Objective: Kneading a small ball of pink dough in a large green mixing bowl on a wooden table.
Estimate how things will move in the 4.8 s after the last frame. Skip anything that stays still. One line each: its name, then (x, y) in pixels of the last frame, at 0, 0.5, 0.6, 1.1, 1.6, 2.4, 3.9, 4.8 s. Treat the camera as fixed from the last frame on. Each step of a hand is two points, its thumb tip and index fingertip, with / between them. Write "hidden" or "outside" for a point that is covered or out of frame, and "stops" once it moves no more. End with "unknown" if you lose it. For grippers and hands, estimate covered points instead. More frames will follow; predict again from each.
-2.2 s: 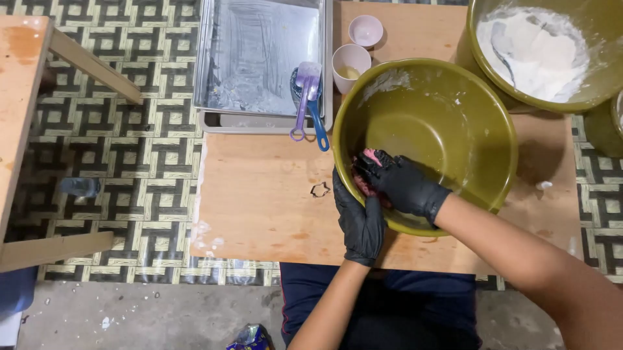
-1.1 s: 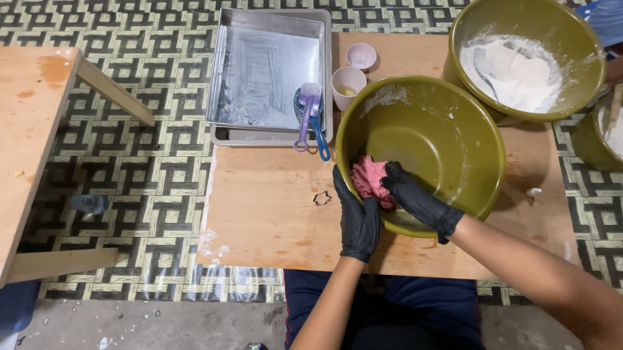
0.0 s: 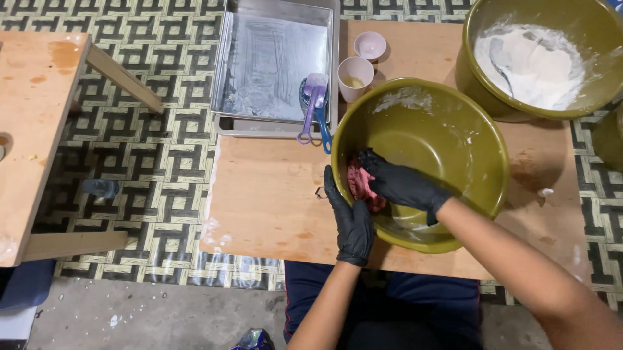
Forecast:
pink dough ball: (366, 184) (368, 187) (371, 186) (370, 192) (370, 190) (370, 183) (373, 171) (368, 175)
right hand: (371, 185)/(359, 156) (371, 195)/(365, 169) (369, 167)/(358, 161) (368, 189)/(357, 171) (381, 193)/(361, 178) (373, 211)/(359, 177) (384, 199)/(377, 151) (384, 219)/(372, 181)

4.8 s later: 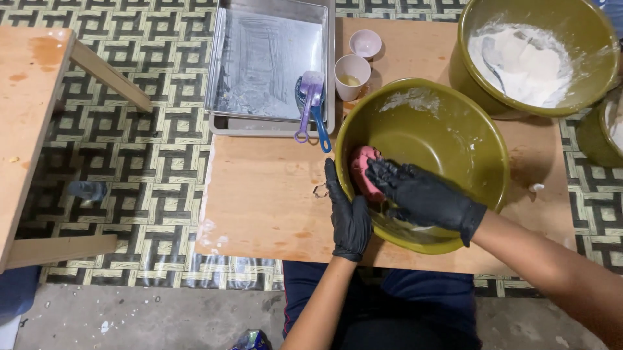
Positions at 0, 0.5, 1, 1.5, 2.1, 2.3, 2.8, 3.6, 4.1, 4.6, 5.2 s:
pink dough ball: (368, 172) (371, 166) (373, 167) (368, 163) (372, 166) (370, 165) (368, 166) (373, 187) (383, 195) (375, 150) (370, 148)
right hand: (385, 216)/(372, 178) (393, 207)/(374, 180) (372, 189)/(367, 155) (371, 183)/(354, 155) (373, 154)/(383, 129) (365, 163)/(381, 136) (348, 175)/(367, 145) (354, 198)/(363, 172) (368, 208)/(360, 179) (358, 162)/(369, 130) (370, 143)/(373, 142)

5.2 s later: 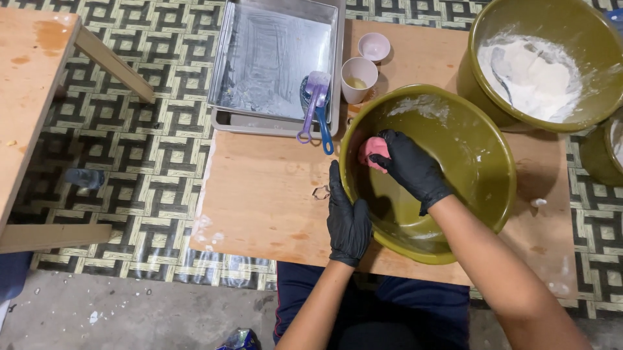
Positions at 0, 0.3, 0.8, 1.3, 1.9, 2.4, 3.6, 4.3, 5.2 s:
pink dough ball: (376, 154) (378, 156) (378, 155) (376, 155) (383, 159) (378, 161) (377, 162) (374, 169) (379, 174)
right hand: (376, 149)/(378, 148) (382, 146)/(379, 139) (389, 177)/(383, 135) (383, 175)/(394, 134) (396, 170)/(374, 152) (381, 183)/(380, 148) (394, 164)/(391, 151) (369, 190)/(363, 161) (374, 192)/(361, 149)

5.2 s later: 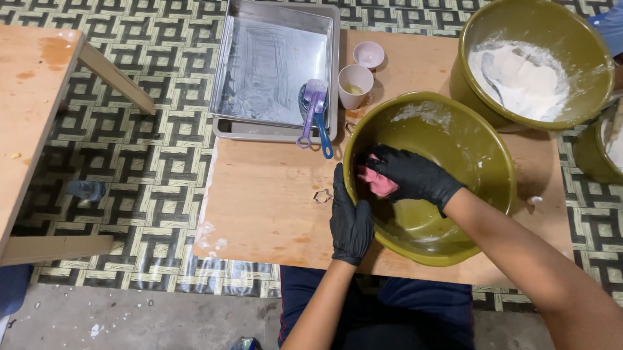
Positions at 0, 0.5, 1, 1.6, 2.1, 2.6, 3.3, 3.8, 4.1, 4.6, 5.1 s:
pink dough ball: (378, 177) (370, 179) (373, 180) (372, 175) (373, 178) (376, 177) (372, 178) (374, 161) (370, 165) (377, 164) (377, 165)
right hand: (373, 195)/(359, 153) (373, 189)/(371, 160) (373, 208)/(369, 152) (363, 197)/(366, 148) (359, 183)/(369, 189) (360, 184)/(372, 184) (369, 183)/(364, 178) (379, 182)/(377, 136) (366, 175)/(367, 145) (386, 169)/(374, 139) (386, 190)/(368, 167)

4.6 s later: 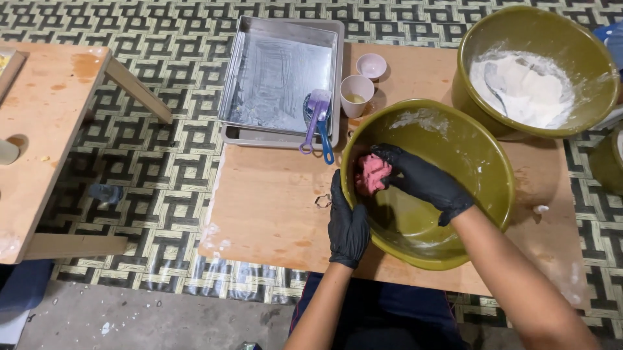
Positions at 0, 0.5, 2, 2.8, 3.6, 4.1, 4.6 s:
pink dough ball: (373, 173) (373, 174) (368, 179) (371, 180) (367, 179) (370, 179) (373, 191)
right hand: (381, 178)/(370, 148) (382, 198)/(364, 175) (375, 202)/(366, 168) (380, 177)/(371, 161) (357, 178)/(364, 160) (365, 173)/(377, 170) (355, 194)/(360, 197)

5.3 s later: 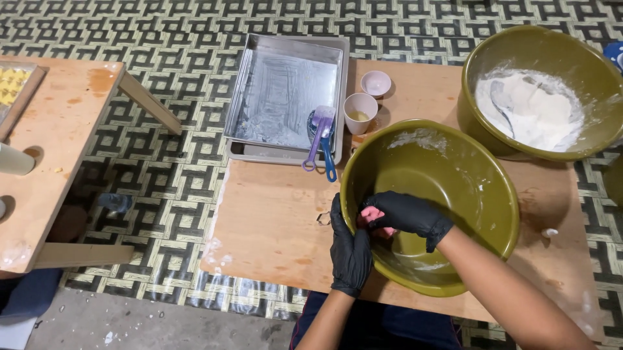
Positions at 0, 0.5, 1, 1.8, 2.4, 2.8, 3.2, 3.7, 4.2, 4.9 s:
pink dough ball: (377, 221) (375, 205) (368, 197) (373, 196) (375, 192) (378, 196) (370, 194) (376, 191) (369, 188) (374, 190)
large green mixing bowl: (430, 208) (428, 210) (427, 208) (426, 201) (428, 204) (425, 202) (424, 198) (426, 202) (424, 197) (428, 203)
left hand: (358, 231)/(336, 195) (358, 233)/(335, 198) (359, 236)/(334, 198) (364, 222)/(335, 190) stops
right hand: (372, 227)/(362, 222) (379, 220)/(367, 213) (366, 203)/(354, 194) (375, 214)/(360, 190) (364, 199)/(366, 177) (376, 228)/(361, 187) (363, 204)/(368, 186) (370, 185)/(375, 160) (357, 198)/(357, 190) (370, 190)/(369, 181)

